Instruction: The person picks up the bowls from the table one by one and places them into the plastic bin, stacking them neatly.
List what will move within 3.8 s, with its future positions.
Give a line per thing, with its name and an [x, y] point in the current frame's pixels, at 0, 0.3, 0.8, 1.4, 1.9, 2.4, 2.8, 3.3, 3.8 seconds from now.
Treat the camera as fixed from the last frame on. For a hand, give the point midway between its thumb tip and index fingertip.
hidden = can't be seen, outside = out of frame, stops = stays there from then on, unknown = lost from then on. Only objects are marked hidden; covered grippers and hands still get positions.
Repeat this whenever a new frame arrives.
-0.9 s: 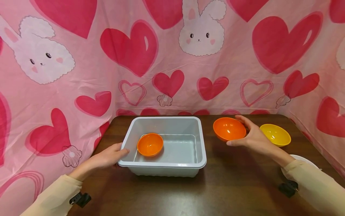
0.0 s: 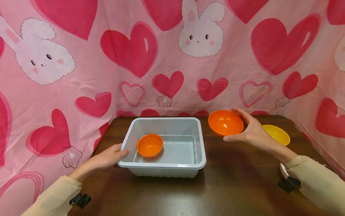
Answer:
orange plastic bowl: [226, 124] [222, 121] [216, 117] [207, 116] [200, 115] [195, 115] [191, 116] [184, 117] [176, 119]
right hand: [229, 122] [225, 120] [219, 116] [209, 115] [202, 114] [197, 113] [193, 115] [186, 116] [178, 118]

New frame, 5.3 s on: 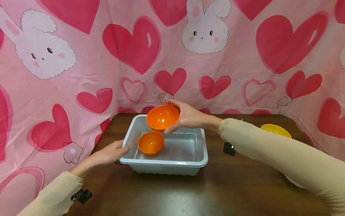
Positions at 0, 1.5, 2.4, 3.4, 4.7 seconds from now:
orange plastic bowl: [163, 118] [150, 120] [151, 123] [145, 125] [145, 132]
right hand: [164, 116] [152, 117] [152, 122] [146, 123] [146, 131]

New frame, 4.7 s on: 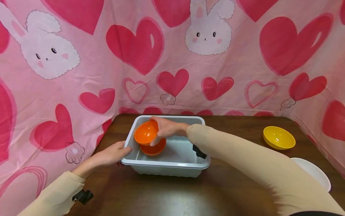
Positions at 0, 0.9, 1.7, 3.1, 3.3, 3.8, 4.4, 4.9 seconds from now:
orange plastic bowl: [147, 133] [149, 138] [150, 141] stops
right hand: [149, 132] [151, 135] [151, 139] [151, 145] stops

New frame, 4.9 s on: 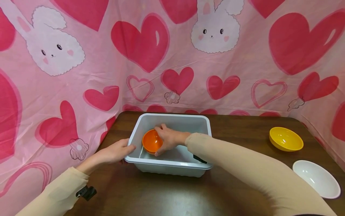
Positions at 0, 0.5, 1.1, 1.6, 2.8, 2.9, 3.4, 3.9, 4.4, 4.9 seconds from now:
right hand: [153, 142] [153, 142] [153, 142] [154, 138] [163, 133] [165, 133] [176, 133] [185, 133] [193, 132] [203, 133]

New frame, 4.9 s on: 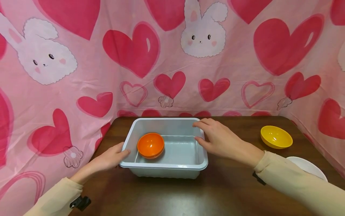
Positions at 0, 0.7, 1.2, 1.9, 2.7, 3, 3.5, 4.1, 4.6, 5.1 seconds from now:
right hand: [194, 134] [202, 132] [205, 132] [215, 132] [227, 138] [234, 139] [246, 140] [269, 148] [289, 154] [298, 161]

